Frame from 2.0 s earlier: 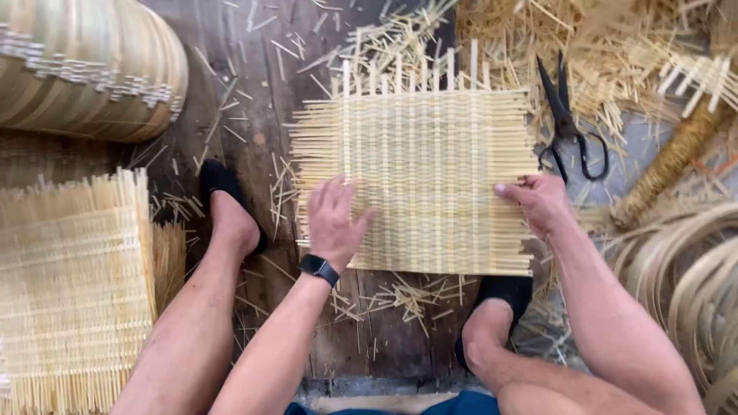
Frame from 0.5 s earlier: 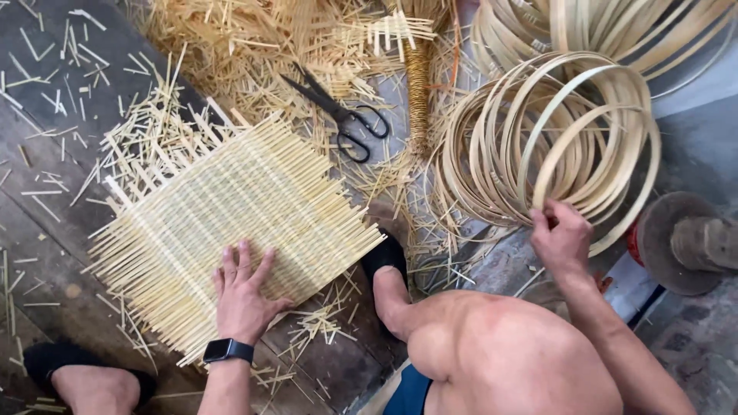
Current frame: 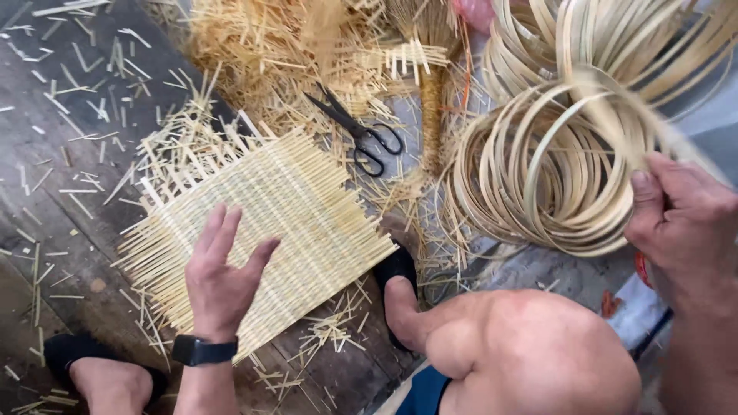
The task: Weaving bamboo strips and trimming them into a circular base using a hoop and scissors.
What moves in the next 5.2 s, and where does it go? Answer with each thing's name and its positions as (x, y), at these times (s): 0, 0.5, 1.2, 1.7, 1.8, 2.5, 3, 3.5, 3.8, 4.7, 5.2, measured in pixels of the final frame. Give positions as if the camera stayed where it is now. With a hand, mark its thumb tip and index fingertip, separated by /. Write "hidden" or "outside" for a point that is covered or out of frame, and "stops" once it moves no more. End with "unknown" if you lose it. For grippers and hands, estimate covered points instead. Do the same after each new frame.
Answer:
woven bamboo mat: (263, 236) (263, 236) (263, 236) (263, 236) (263, 236) (263, 236) (263, 236) (263, 236) (263, 236) (251, 215) (260, 225)
thin bamboo hoop: (652, 144) (273, 140) (257, 208) (260, 216) (255, 216) (263, 226) (266, 221) (270, 223) (267, 227) stops
left hand: (284, 249)/(248, 209) (128, 218)/(141, 186) (125, 238)/(153, 248) (151, 260)/(171, 262) (152, 261)/(169, 265) (195, 272)/(187, 265) (205, 273)/(197, 273) (207, 272)/(201, 272) (198, 237)/(179, 234) (223, 174)/(224, 167) (237, 170)/(236, 193)
right hand: (642, 185)/(643, 179) (373, 27)/(354, 50) (322, 118)/(332, 144) (320, 134)/(336, 162) (318, 145)/(322, 158) (334, 184)/(337, 180) (333, 190)/(337, 181) (337, 188)/(340, 181) (310, 238)/(298, 194) (282, 267)/(264, 247) (261, 169)/(259, 172)

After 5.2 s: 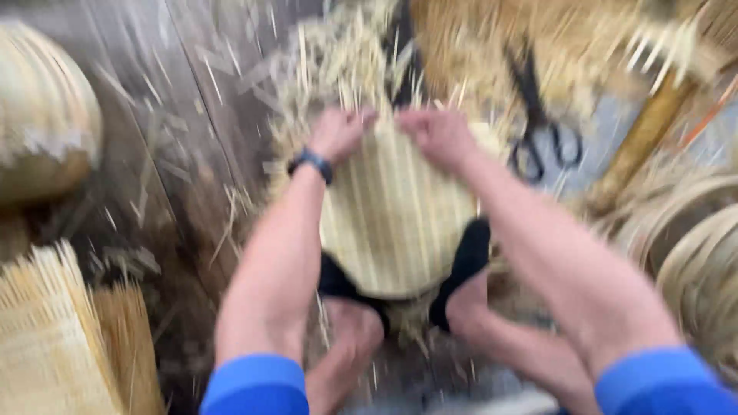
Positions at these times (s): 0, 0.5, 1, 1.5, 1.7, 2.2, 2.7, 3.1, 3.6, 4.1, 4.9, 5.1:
woven bamboo mat: (395, 205) (405, 209) (403, 197) (394, 232) (398, 276) (398, 276) (392, 203) (407, 225) (386, 216) (404, 218) (403, 213) (402, 210)
thin bamboo hoop: (398, 207) (403, 209) (401, 199) (393, 231) (398, 276) (398, 276) (392, 203) (410, 238) (387, 221) (404, 220) (399, 214) (399, 211)
round dark wooden mold: hidden hidden hidden hidden hidden hidden hidden (403, 217) (383, 209) (400, 214) (390, 208) (391, 208)
left hand: (375, 112)/(360, 135) (374, 109)/(362, 126) (373, 108)/(357, 133) (323, 146)/(318, 175) (261, 166)/(285, 170) (264, 212)/(272, 220) (298, 186)/(310, 207) (264, 209)/(297, 195) (387, 220)/(327, 207) (388, 227)/(350, 196) (398, 224)/(381, 179) (425, 233)/(398, 193)
right hand: (410, 128)/(404, 129) (434, 132)/(427, 131) (436, 125)/(435, 154) (438, 135)/(436, 158) (478, 148)/(480, 150) (589, 207)/(577, 193) (457, 204)/(469, 199) (525, 173)/(493, 180) (415, 216)/(411, 166) (411, 216)/(400, 173) (522, 155)/(539, 136) (525, 169)/(547, 144)

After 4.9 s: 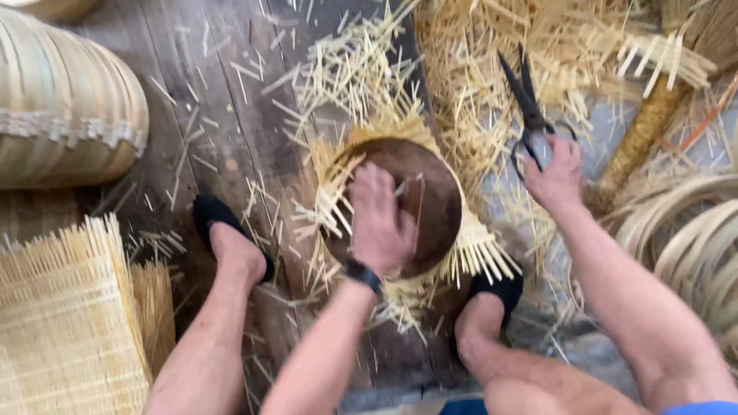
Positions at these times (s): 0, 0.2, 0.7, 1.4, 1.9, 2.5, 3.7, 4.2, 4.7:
woven bamboo mat: (394, 207) (395, 206) (394, 219) (390, 220) (391, 227) (391, 231) (393, 222) stops
thin bamboo hoop: (391, 209) (393, 208) (390, 217) (388, 219) (389, 226) (390, 232) (392, 222) stops
round dark wooden mold: (391, 207) (393, 209) (390, 214) (388, 216) (387, 226) (388, 232) (390, 222) stops
large black scissors: (534, 122) (536, 126) (497, 197) (471, 162) (481, 168) (479, 174) (447, 157) (444, 161) (455, 162)
left hand: (400, 224)/(382, 180) (426, 234)/(400, 194) (421, 233)/(399, 189) (409, 244)/(404, 195) (394, 258)/(413, 219) (391, 261)/(416, 240) (430, 231)/(373, 205) (426, 254)/(388, 206) (412, 263)/(402, 210)
right hand: (529, 161)/(546, 142) (537, 177)/(559, 151) (499, 217)/(528, 211) (506, 169)/(514, 163) (512, 177)/(523, 170) (496, 183)/(514, 171) (484, 173)/(487, 155) (499, 179)/(506, 165) (495, 167)/(503, 161)

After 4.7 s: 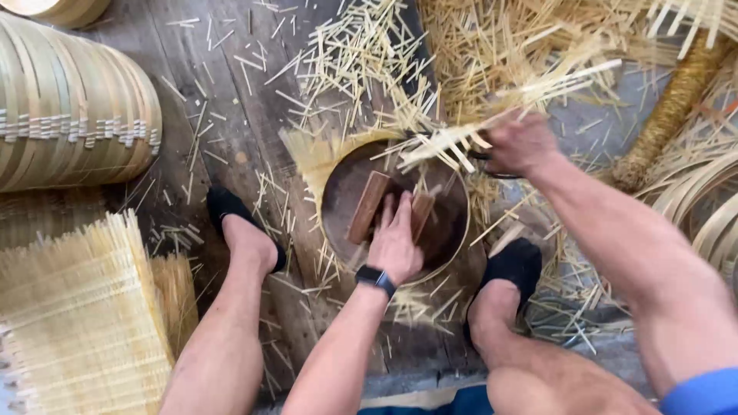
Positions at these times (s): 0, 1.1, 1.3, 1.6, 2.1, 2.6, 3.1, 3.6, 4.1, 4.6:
thin bamboo hoop: (395, 210) (390, 215) (395, 219) (391, 217) (385, 222) (386, 226) (394, 226) (413, 226) stops
round dark wooden mold: (395, 210) (390, 215) (395, 219) (391, 217) (385, 222) (386, 226) (394, 226) (412, 227) stops
large black scissors: (461, 144) (472, 147) (437, 154) (467, 149) (455, 134) (423, 148) (603, 64) (549, 129) stops
left hand: (416, 251)/(405, 197) (396, 261)/(420, 242) (401, 260)/(423, 244) (395, 266)/(409, 261) (374, 269)/(385, 269) (375, 269)/(387, 271) (356, 171)/(351, 176) (413, 156)/(399, 159) (350, 169)/(346, 178) (349, 201)/(340, 203)
right hand: (505, 148)/(514, 141) (510, 155)/(526, 146) (488, 141)/(493, 130) (505, 168)/(523, 143) (521, 152)/(532, 147) (481, 153)/(485, 140) (587, 103)/(621, 108) (469, 198)/(475, 198) (476, 212)/(484, 203) (481, 221)/(481, 220)

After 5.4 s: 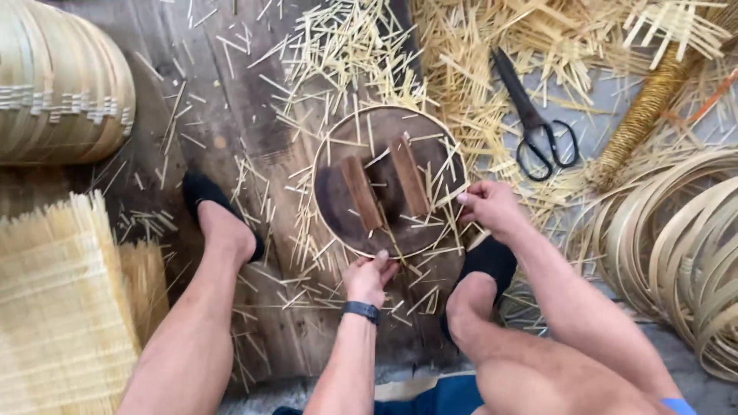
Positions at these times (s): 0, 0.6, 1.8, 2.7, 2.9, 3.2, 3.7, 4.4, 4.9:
woven bamboo mat: hidden hidden (301, 148) (368, 177) (381, 150) (260, 51) outside outside hidden
thin bamboo hoop: (390, 181) (375, 173) (300, 149) (364, 179) (374, 154) (245, 56) outside outside hidden
round dark wooden mold: (389, 182) (374, 175) (400, 187) (372, 178) stops
woven bamboo mat: (55, 305) (55, 305) (55, 305) (55, 305) (55, 305) (55, 305) (55, 305) (55, 305) (23, 370)
left hand: (378, 249)/(376, 251) (352, 234)/(350, 243) (180, 127)/(216, 144) (446, 226)/(440, 192) (417, 239)/(420, 208) (237, 175)/(238, 159) outside outside (150, 305)/(101, 305)
right hand: (458, 195)/(461, 196) (418, 172)/(432, 149) (455, 218)/(438, 208) (493, 205)/(491, 197) (500, 209)/(519, 184) (491, 217)/(498, 205) (500, 211)/(503, 206) (499, 211)/(504, 207) (481, 208)/(488, 207)

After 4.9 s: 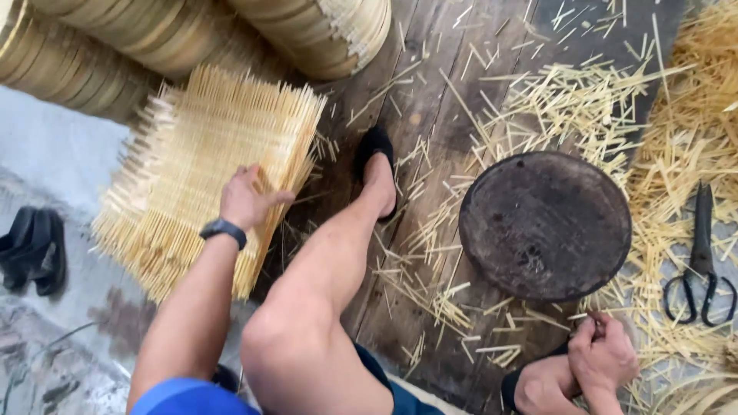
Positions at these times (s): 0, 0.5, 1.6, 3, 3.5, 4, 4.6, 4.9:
woven bamboo mat: (208, 179) (205, 185) (551, 238) (552, 235) (543, 231) (554, 246) stops
thin bamboo hoop: hidden hidden hidden hidden outside outside (708, 205) (645, 208)
left hand: (292, 199)/(257, 172) (274, 214)/(245, 190) (493, 306)/(523, 297) (494, 301)/(545, 256) (488, 307)/(537, 253) (609, 218)/(605, 206) (513, 169)/(535, 180) (493, 151)/(500, 182)
right hand: (587, 320)/(593, 323) (583, 321)/(586, 320) (628, 288)/(616, 276) (626, 286)/(645, 288) outside outside outside outside

